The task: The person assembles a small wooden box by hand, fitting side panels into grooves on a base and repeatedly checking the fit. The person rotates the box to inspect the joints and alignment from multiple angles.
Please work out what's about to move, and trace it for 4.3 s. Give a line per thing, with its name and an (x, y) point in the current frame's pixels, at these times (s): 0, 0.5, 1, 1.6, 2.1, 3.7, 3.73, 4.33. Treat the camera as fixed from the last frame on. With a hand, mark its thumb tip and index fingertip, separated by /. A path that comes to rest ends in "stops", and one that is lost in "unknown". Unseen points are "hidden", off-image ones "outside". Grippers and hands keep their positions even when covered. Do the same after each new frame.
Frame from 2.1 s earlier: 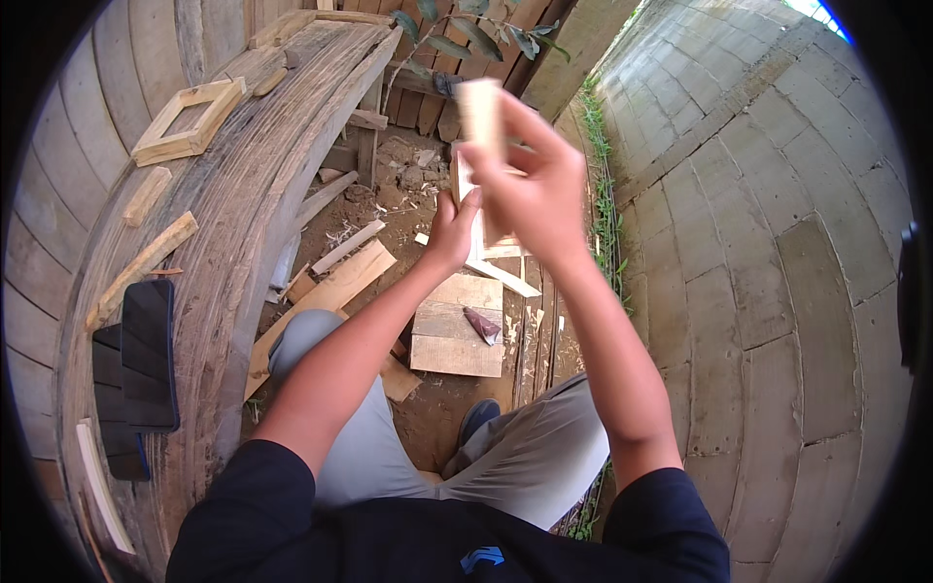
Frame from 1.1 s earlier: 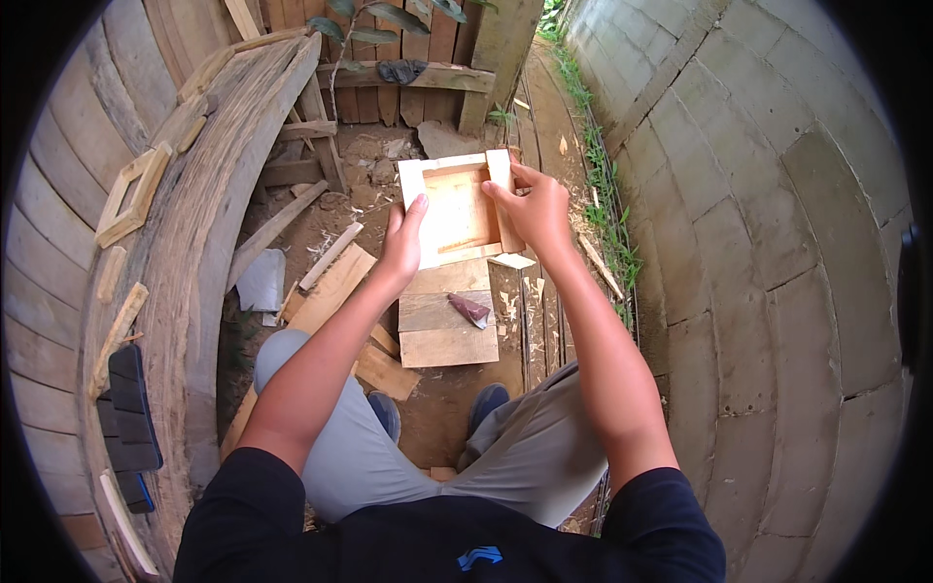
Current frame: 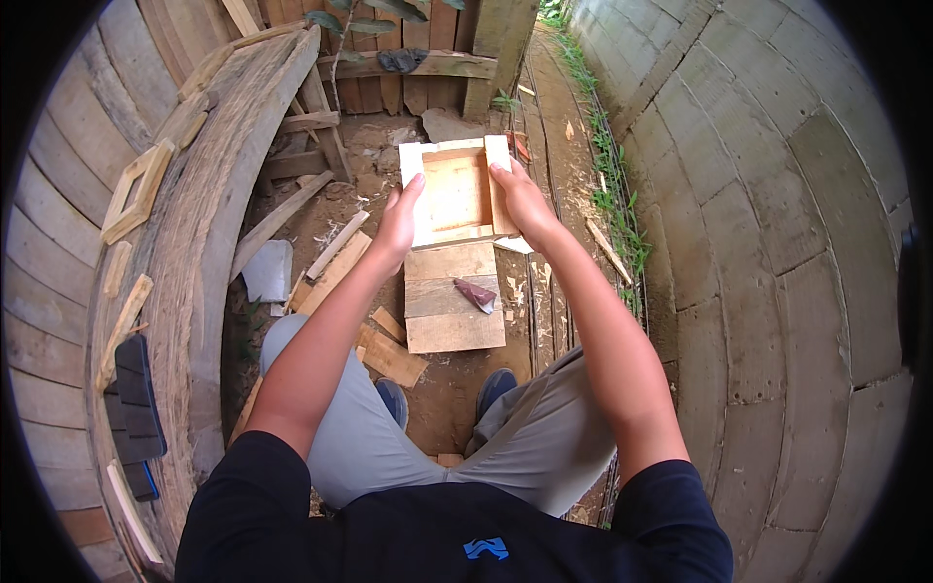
small square wooden box: (456, 192) (455, 187) (453, 186) (452, 182) (451, 212) (451, 190) (451, 190) (449, 217)
thin pale wooden slat: (501, 187) (500, 182) (502, 180) (499, 176) (494, 201) (499, 183) (499, 184) (489, 205)
left hand: (421, 174)/(413, 183) (412, 170)/(417, 176) (413, 169)/(418, 168) (410, 164)/(414, 163) (422, 189)/(430, 205) (419, 170)/(414, 176) (419, 169)/(414, 176) (421, 191)/(426, 204)
right hand: (492, 166)/(496, 155) (492, 157)/(507, 128) (495, 158)/(512, 121) (492, 157)/(502, 133) (487, 189)/(477, 200) (489, 165)/(492, 147) (489, 165)/(491, 147) (480, 194)/(471, 206)

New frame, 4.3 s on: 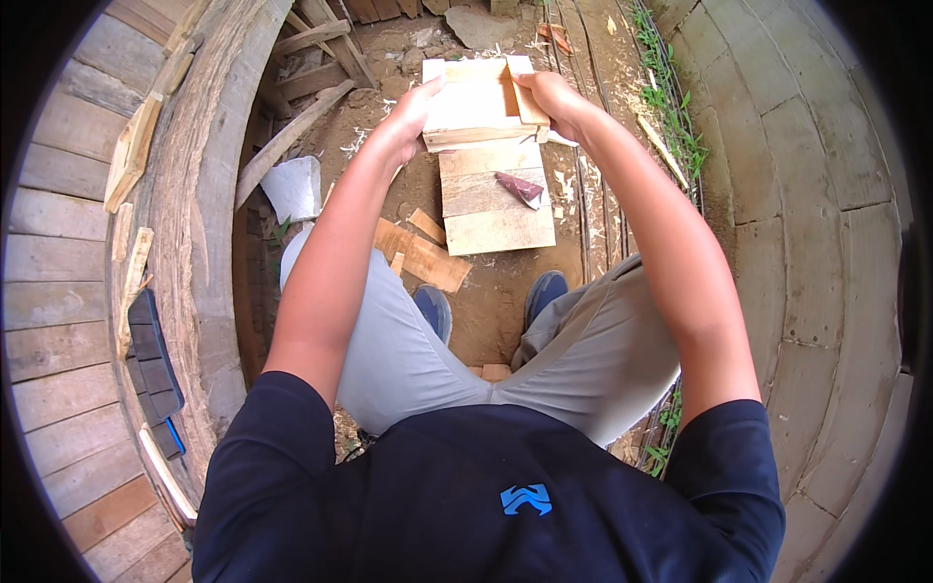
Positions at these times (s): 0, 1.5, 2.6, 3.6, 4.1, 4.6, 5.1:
small square wooden box: (483, 105) (494, 88) (506, 99) (504, 94) (503, 94) (501, 94) (510, 102)
thin pale wooden slat: (528, 90) (547, 73) (509, 84) (510, 82) (510, 81) (506, 74) (510, 85)
thin pale wooden slat: (433, 92) (449, 81) (459, 85) (457, 80) (457, 79) (458, 78) (467, 82)
left hand: (446, 78)/(455, 94) (455, 66)/(472, 74) (464, 70)/(472, 80) (480, 72)/(468, 78) (477, 68)/(468, 79) (461, 65)/(468, 88) (474, 64)/(473, 81)
right hand: (516, 78)/(507, 93) (525, 47)/(551, 45) (518, 85)/(511, 71) (522, 101)/(507, 61) (525, 98)/(516, 64) (514, 93)/(502, 56) (508, 102)/(497, 76)

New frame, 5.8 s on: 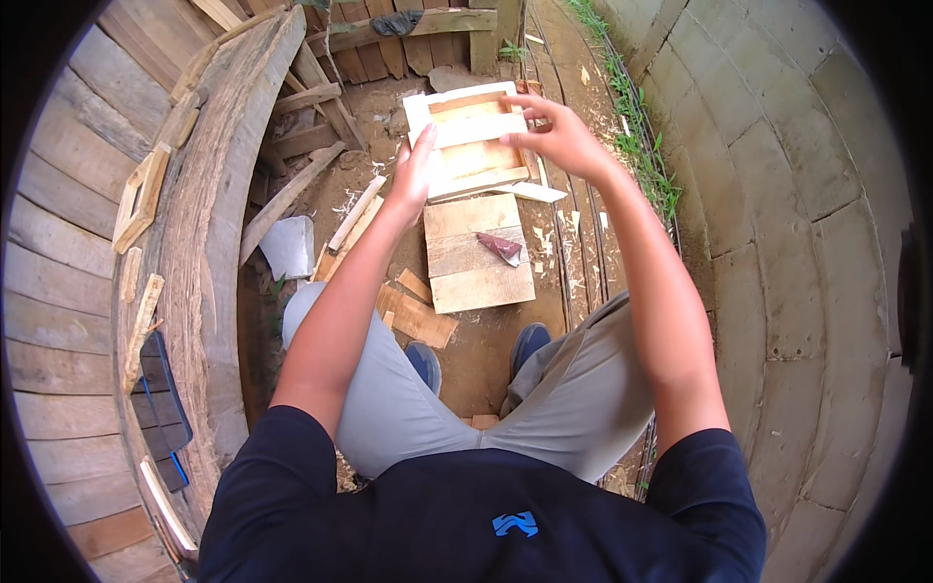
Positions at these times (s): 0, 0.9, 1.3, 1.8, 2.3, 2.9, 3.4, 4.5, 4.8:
small square wooden box: (472, 143) (465, 141) (439, 121) (444, 119) (443, 118) (465, 136) (478, 144) (483, 144) (486, 148)
thin pale wooden slat: (478, 130) (490, 91) (562, 51) (577, 67) (573, 61) (477, 110) (474, 127) (479, 132) (481, 136)
thin pale wooden slat: (423, 140) (420, 136) (387, 138) (385, 142) (384, 141) (408, 137) (416, 140) stops
left hand: (429, 126)/(431, 131) (453, 140)/(436, 138) (415, 143)/(422, 139) (409, 137)/(427, 129) (407, 136)/(426, 126) (436, 148)/(443, 147) (442, 153)/(455, 146) (444, 148)/(459, 147) (443, 145)/(460, 148)
right hand: (506, 138)/(508, 102) (526, 120)/(529, 97) (543, 89)/(539, 96) (548, 108)/(548, 105) (558, 97)/(557, 104) (502, 126)/(506, 98) (502, 133)/(501, 104) (504, 125)/(539, 96) (505, 127)/(522, 107)

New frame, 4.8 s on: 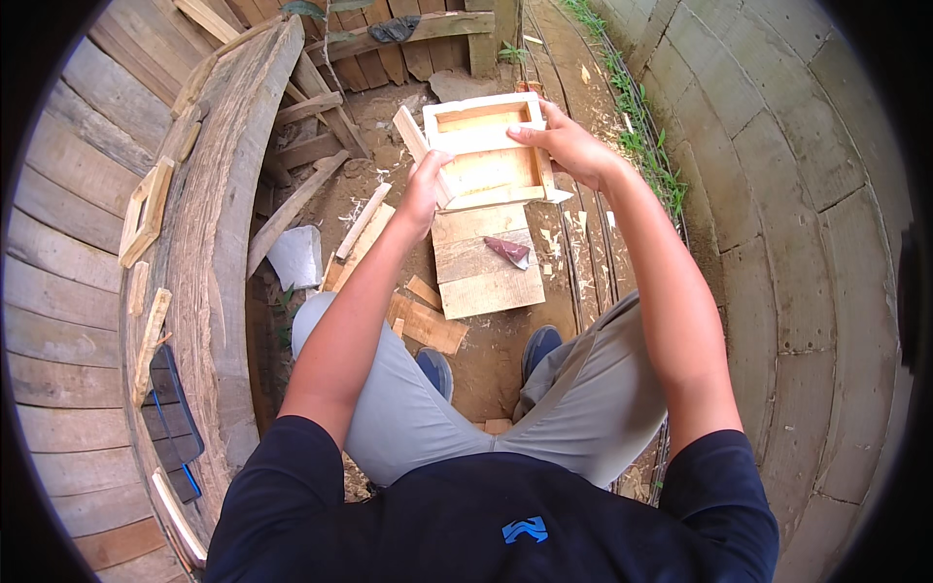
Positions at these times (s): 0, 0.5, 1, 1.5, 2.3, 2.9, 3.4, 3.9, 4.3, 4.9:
small square wooden box: (488, 152) (492, 155) (491, 151) (492, 151) (486, 174) (484, 161) (467, 148) (466, 147) (463, 144) (473, 143)
thin pale wooden slat: (483, 140) (488, 143) (485, 140) (487, 140) (487, 154) (483, 146) (466, 131) (464, 133) (462, 133) (472, 130)
thin pale wooden slat: (421, 153) (431, 151) (411, 143) (408, 144) (486, 174) (481, 164) (464, 148) (463, 147) (463, 146) (471, 152)
left hand: (445, 151)/(463, 153) (456, 156)/(444, 143) (435, 146)/(442, 125) (422, 149)/(416, 135) (481, 180)/(476, 143) (459, 147)/(428, 142) (445, 135)/(429, 127) (446, 136)/(433, 126) (443, 131)/(429, 123) (458, 137)/(427, 110)
right hand: (507, 130)/(523, 109) (507, 130)/(524, 115) (510, 131)/(525, 117) (509, 128)/(524, 119) (498, 142)/(502, 132) (504, 130)/(516, 116) (478, 161)/(477, 119) (484, 156)/(480, 122) (486, 155)/(488, 132) (497, 121)/(493, 118)

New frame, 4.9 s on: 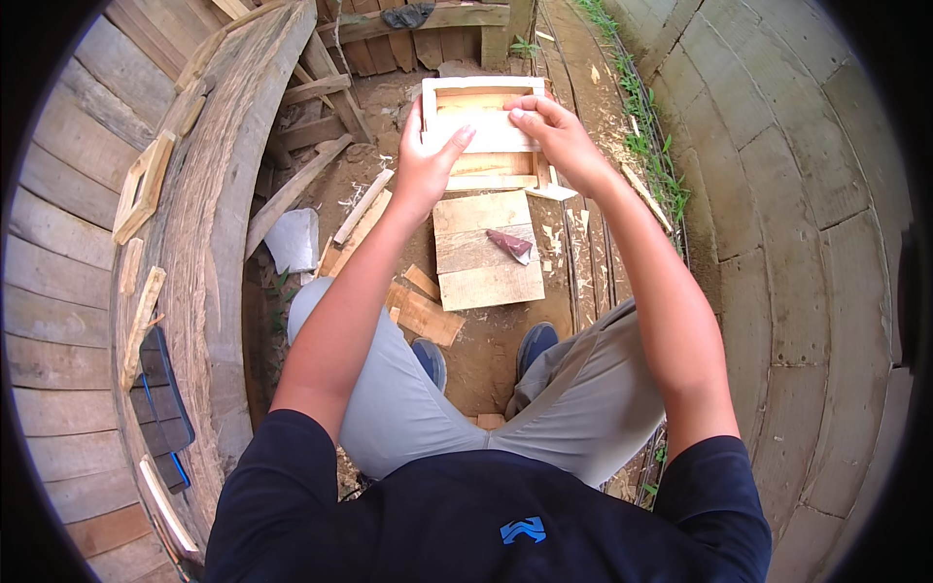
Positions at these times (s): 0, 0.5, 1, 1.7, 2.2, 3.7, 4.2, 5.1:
small square wooden box: (485, 134) (489, 138) (491, 138) (490, 140) (493, 143) (484, 141) (485, 154) (480, 166)
thin pale wooden slat: (485, 121) (488, 123) (488, 123) (489, 102) (489, 127) (484, 126) (486, 136) (479, 143)
left hand: (472, 127)/(440, 97) (486, 139)/(445, 98) (490, 143)/(451, 101) (490, 143)/(443, 103) (481, 135)/(447, 105) (472, 129)/(456, 111) (464, 138)/(461, 133) (440, 136)/(455, 147)
right hand: (512, 114)/(507, 110) (515, 112)/(513, 121) (521, 109)/(521, 116) (532, 94)/(533, 97) (515, 111)/(519, 114) (511, 169)/(503, 109) (530, 108)/(516, 122) (512, 124)/(520, 128)

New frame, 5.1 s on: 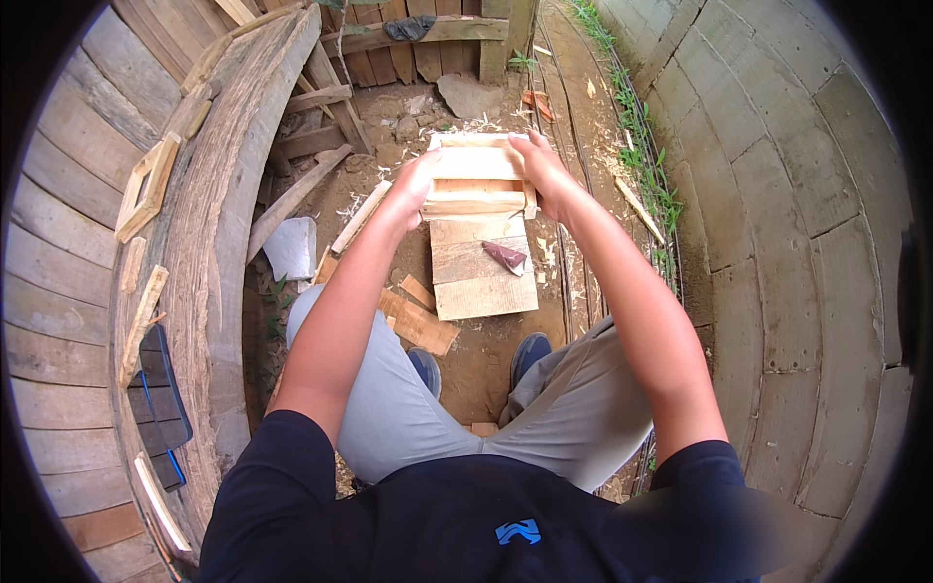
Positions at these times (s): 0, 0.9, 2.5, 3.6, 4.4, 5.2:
small square wooden box: (478, 178) (482, 179) hidden (459, 138) (479, 162) (466, 162)
thin pale wooden slat: (478, 156) (482, 160) (128, 458) (164, 496) stops
thin pale wooden slat: (478, 172) (478, 176) (132, 470) (155, 502) stops
left hand: (440, 148)/(454, 159) (455, 147)/(465, 152) (460, 158)/(415, 140) (425, 152)/(414, 130) (467, 165)/(457, 161) (442, 152)/(453, 165)
right hand: (510, 138)/(518, 142) (494, 199)/(507, 154) (118, 434)/(115, 398) (510, 112)/(518, 61) (510, 164)/(530, 149) (498, 151)/(497, 130)

